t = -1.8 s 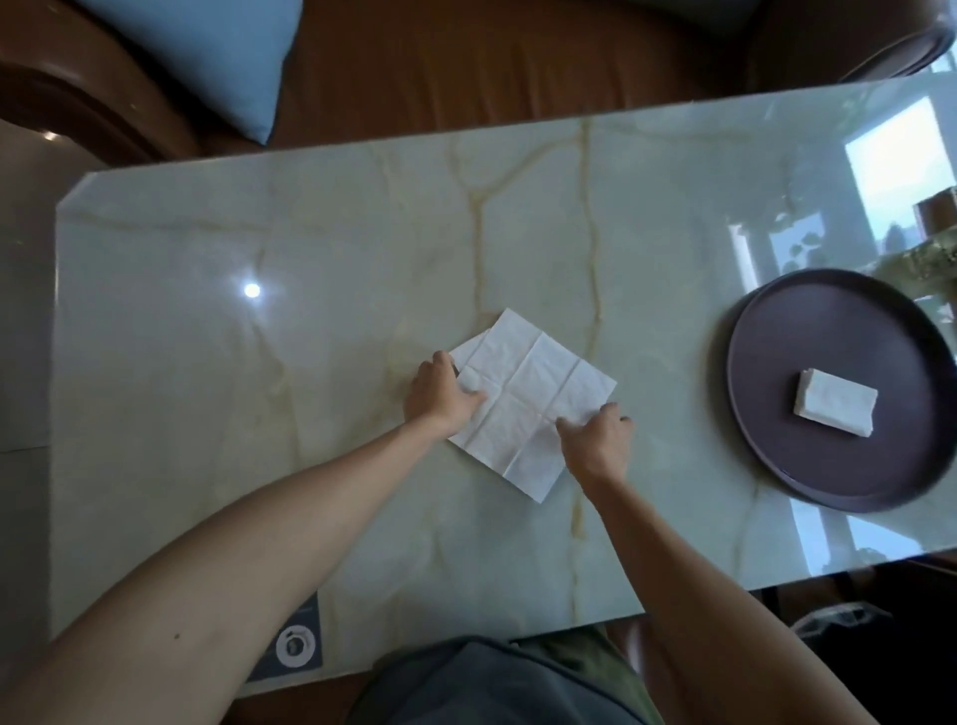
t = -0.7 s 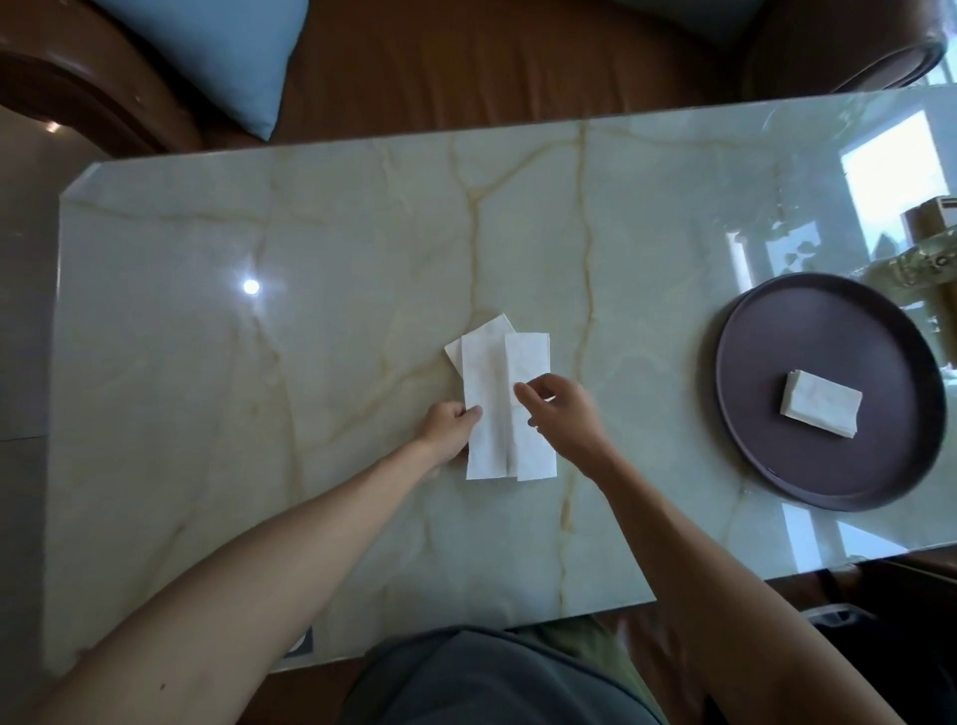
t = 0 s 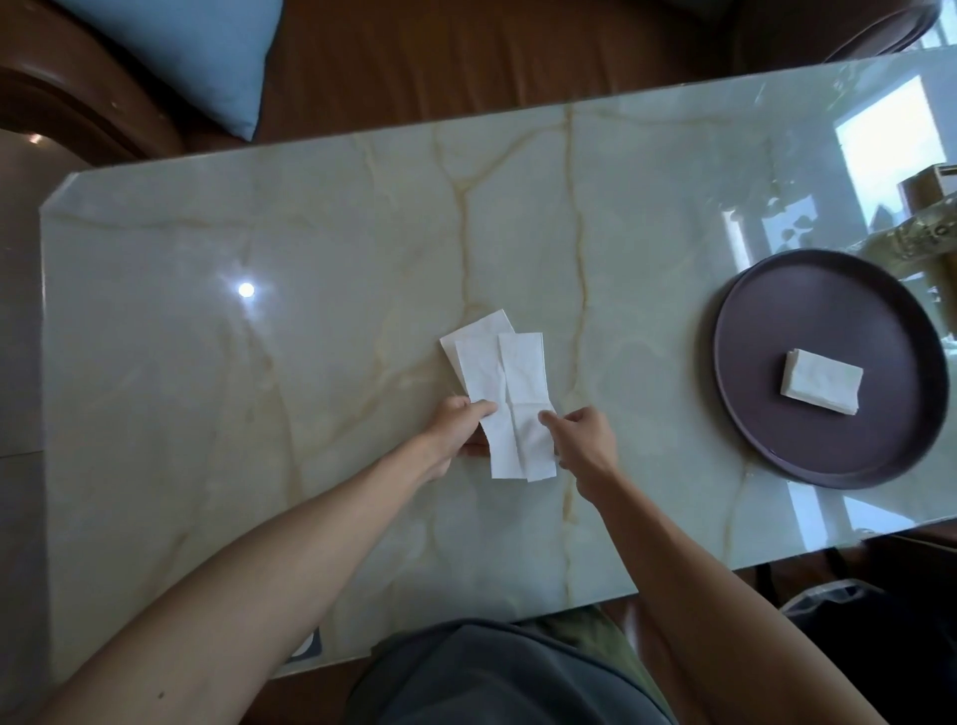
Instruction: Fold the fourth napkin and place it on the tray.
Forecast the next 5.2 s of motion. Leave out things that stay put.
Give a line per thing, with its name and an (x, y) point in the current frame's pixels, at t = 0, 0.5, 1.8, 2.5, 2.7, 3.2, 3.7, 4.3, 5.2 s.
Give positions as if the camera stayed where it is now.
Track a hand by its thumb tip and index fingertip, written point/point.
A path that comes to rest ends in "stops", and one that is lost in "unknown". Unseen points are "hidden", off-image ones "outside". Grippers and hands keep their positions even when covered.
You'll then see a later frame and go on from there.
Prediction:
white paper napkin: (508, 405) (503, 393) (547, 398) (563, 343) (572, 340) (587, 366) (550, 373) (583, 371) (563, 336)
left hand: (495, 411)/(501, 416) (511, 390)/(520, 398) (487, 393)/(496, 391) (462, 343)/(487, 328) (450, 338)/(483, 314) (503, 342)/(514, 328) (464, 391)/(469, 357) (564, 357)/(563, 367) (526, 348)/(532, 321)
right hand: (544, 419)/(561, 433) (521, 388)/(509, 403) (602, 362)/(593, 373) (659, 295)/(652, 293) (666, 287)/(675, 286) (709, 244)/(646, 254) (591, 316)/(590, 320) (665, 237)/(654, 245) (588, 357)/(573, 312)

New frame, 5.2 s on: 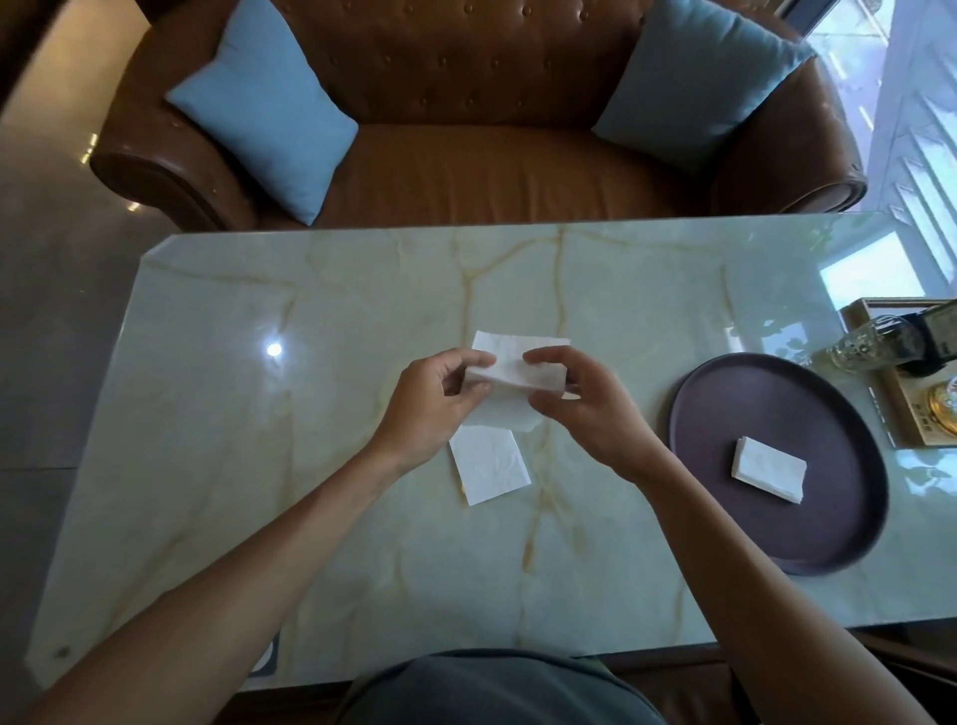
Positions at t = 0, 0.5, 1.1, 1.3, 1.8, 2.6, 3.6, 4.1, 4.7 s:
white paper napkin: (516, 380) (511, 387) (508, 403) (515, 400) (517, 407) (501, 422) (503, 424) (645, 444) (770, 465)
left hand: (487, 385)/(494, 366) (490, 376)/(491, 378) (482, 355)/(493, 352) (472, 355)/(483, 348) (479, 395)/(499, 376) (478, 391)/(486, 376) (489, 392)/(494, 399) (625, 441)/(622, 448) (749, 456)/(749, 463)
right hand: (534, 398)/(525, 363) (542, 371)/(536, 372) (532, 385)/(515, 372) (537, 376)/(520, 370) (554, 374)/(532, 365) (506, 397)/(506, 402) (529, 424)/(515, 424) (688, 454)/(683, 467) (812, 477)/(808, 487)

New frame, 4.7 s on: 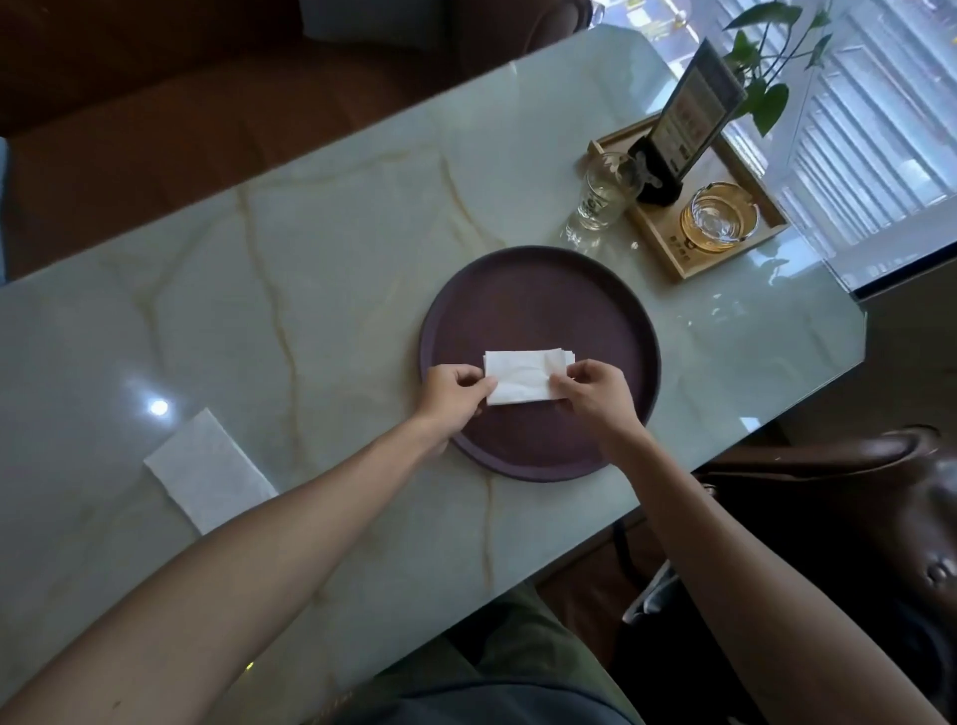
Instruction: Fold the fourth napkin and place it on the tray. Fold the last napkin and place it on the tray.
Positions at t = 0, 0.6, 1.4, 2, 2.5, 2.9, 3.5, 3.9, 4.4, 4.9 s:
white paper napkin: (526, 377) (537, 373) (540, 376) (549, 373) stops
white paper napkin: (211, 475) (211, 475) (211, 475) (211, 475) (223, 485) (247, 481) (236, 486) (243, 499) (182, 476) (170, 475)
left hand: (490, 383)/(493, 390) (510, 375)/(501, 372) (508, 379)/(502, 381) (311, 344)/(317, 373) (148, 468)/(157, 494) (176, 501)/(166, 508) (164, 485)/(156, 504) (161, 506)/(172, 501) (102, 509)/(79, 461) (59, 509)/(67, 503)
right hand: (556, 377)/(556, 390) (571, 370)/(569, 377) (582, 371)/(580, 380) (395, 330)/(411, 319) (231, 453)/(270, 415) (227, 492)/(262, 465) (209, 494)/(206, 488) (198, 496)/(212, 465) (134, 488)/(114, 459) (130, 466)/(119, 468)

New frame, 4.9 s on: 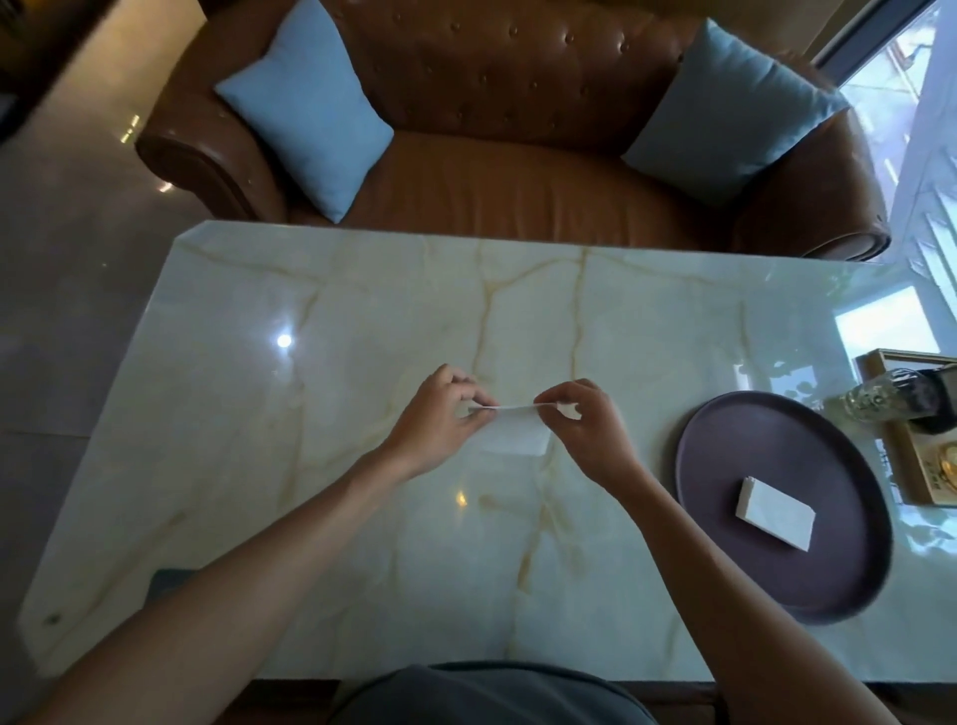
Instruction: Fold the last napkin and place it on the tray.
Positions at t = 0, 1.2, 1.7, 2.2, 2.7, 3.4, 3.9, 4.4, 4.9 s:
white paper napkin: (514, 426) (504, 425) (503, 430) (501, 433) (500, 434) (528, 445) (669, 466) (756, 506) (759, 515)
left hand: (492, 412)/(492, 410) (493, 414)/(501, 405) (481, 407)/(498, 399) (484, 405)/(489, 396) (487, 412)/(493, 409) (517, 415)/(518, 424) (674, 461)/(667, 450) (764, 491)/(760, 492) (766, 497)/(763, 492)
right hand: (545, 411)/(536, 407) (532, 402)/(521, 404) (538, 413)/(526, 406) (553, 407)/(528, 389) (513, 412)/(510, 423) (600, 426)/(585, 434) (722, 477)/(723, 489) (818, 523)/(814, 542) (818, 536)/(817, 540)

